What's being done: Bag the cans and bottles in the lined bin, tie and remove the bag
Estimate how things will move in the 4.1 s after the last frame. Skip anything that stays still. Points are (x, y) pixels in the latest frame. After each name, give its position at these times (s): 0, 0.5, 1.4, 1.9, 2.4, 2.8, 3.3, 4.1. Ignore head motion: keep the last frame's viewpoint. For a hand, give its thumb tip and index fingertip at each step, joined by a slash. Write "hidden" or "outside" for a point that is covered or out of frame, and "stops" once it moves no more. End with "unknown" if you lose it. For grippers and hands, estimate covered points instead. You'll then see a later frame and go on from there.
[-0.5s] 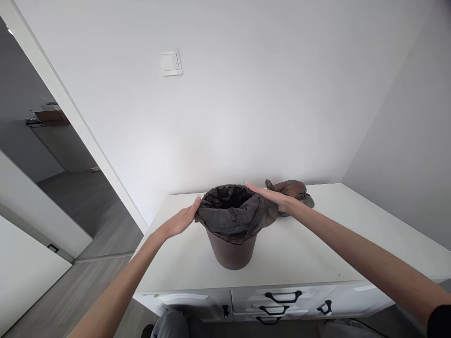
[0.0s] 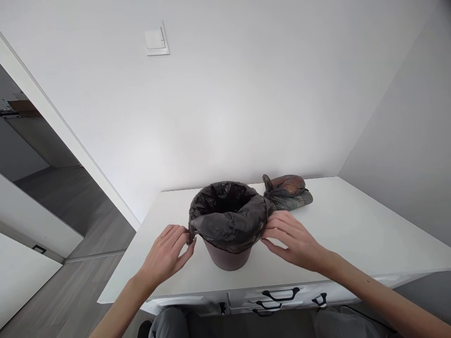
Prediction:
dark translucent bin liner: (229, 216) (226, 221) (226, 221) (252, 230) (339, 212) (356, 211) stops
small mauve waste bin: (228, 242) (228, 242) (228, 242) (257, 254) (330, 230) (336, 229) stops
left hand: (191, 241)/(190, 245) (196, 265)/(193, 242) (191, 257)/(188, 244) stops
right hand: (266, 239)/(262, 236) (274, 286)/(259, 279) (251, 238)/(243, 222) (274, 250)/(277, 252) (358, 230)/(358, 225) (313, 265)/(306, 249) (281, 265)/(274, 249) (282, 252)/(276, 239)

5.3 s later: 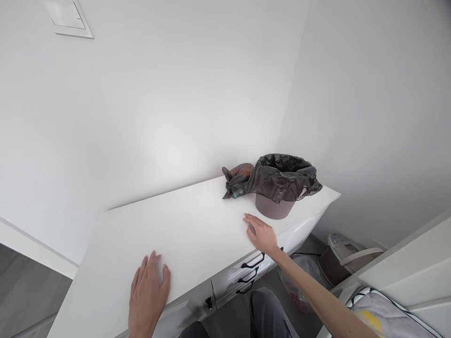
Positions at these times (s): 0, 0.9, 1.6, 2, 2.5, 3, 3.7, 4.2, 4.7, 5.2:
dark plastic bag: (239, 180) (239, 180) (239, 180) (239, 180) (239, 179) (225, 199) (215, 236) (220, 241) (230, 237) (220, 257)
left hand: (166, 270)/(161, 258) (168, 267)/(160, 254) (169, 268)/(163, 256) (169, 268)/(163, 256) (167, 268)/(163, 256) (170, 269)/(165, 256) (174, 261)/(170, 263) (182, 269)/(174, 257) (190, 261)/(190, 256) (216, 301)/(216, 295)
right hand: (251, 227)/(243, 220) (252, 225)/(243, 218) (253, 226)/(244, 219) (252, 226)/(244, 219) (231, 203)/(227, 192) (222, 222)/(218, 214) (236, 238)/(233, 232) (235, 238)/(229, 237) (256, 226)/(254, 221) (225, 269)/(223, 268)

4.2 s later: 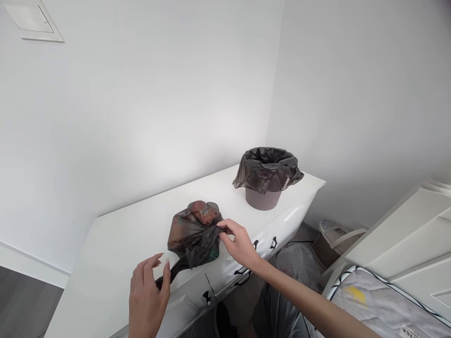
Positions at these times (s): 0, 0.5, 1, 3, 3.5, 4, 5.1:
dark plastic bag: (195, 235) (201, 230) (196, 247) (188, 251) (189, 246) (189, 251) (190, 244)
clear bottle with teal cap: hidden hidden hidden (207, 239) (203, 239) (107, 263) (95, 256)
left hand: (170, 266)/(163, 256) (179, 259)/(179, 254) (206, 294)/(206, 288) (116, 230)/(107, 234) (202, 247)/(195, 241) (78, 251)/(67, 243) (197, 259)/(202, 243)
right hand: (222, 233)/(216, 232) (239, 219)/(238, 215) (213, 263)/(212, 262) (221, 226)/(217, 225) (221, 227)/(217, 226) (221, 227)/(221, 232) (219, 225)/(219, 225)

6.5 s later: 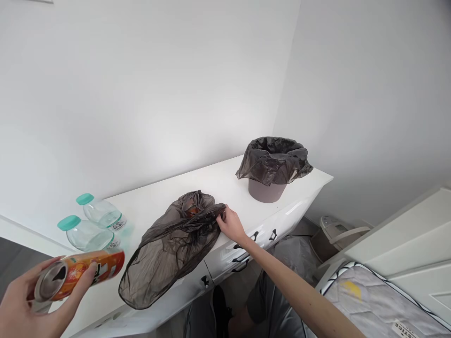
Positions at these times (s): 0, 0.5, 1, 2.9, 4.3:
dark plastic bag: (175, 246) (176, 245) (182, 236) (185, 261) (201, 271)
right hand: (220, 215)/(220, 215) (220, 216)/(220, 216) (220, 216)/(221, 216) (219, 216)/(221, 214) (212, 214)/(202, 210)

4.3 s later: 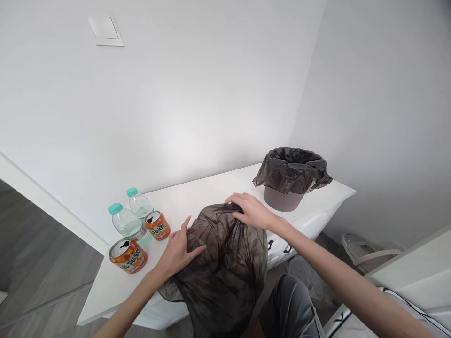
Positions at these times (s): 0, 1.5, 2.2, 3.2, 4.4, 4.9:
dark plastic bag: (222, 263) (216, 243) (211, 225) (216, 235) (213, 231) (214, 227)
left hand: (202, 246)/(195, 222) (177, 278)/(201, 256) (234, 231)/(239, 211) (208, 246)/(208, 242) (214, 235)/(221, 219) (214, 232)/(218, 218)
right hand: (234, 212)/(225, 208) (262, 241)/(249, 229) (258, 218)/(258, 214) (207, 211)/(208, 214) (220, 223)/(209, 215) (218, 225)/(213, 215)

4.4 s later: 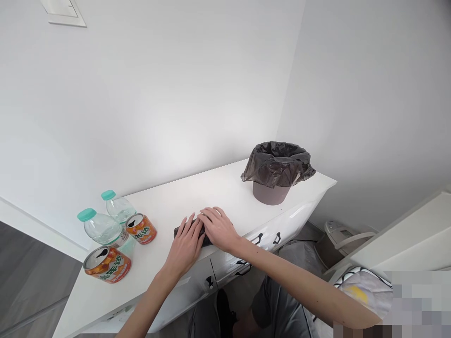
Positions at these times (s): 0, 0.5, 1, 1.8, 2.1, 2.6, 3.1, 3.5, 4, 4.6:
dark plastic bag: (199, 233) (200, 229) (202, 219) (228, 184) (234, 178) stops
left hand: (201, 236)/(208, 219) (202, 233)/(205, 218) (175, 245)/(174, 232) (180, 246)/(177, 238) (181, 248)/(177, 239) (184, 247)/(179, 234) stops
right hand: (207, 224)/(195, 216) (205, 225)/(200, 215) (195, 240)/(196, 225) (216, 202)/(222, 194) (232, 192)/(235, 186) (233, 201)/(235, 190) stops

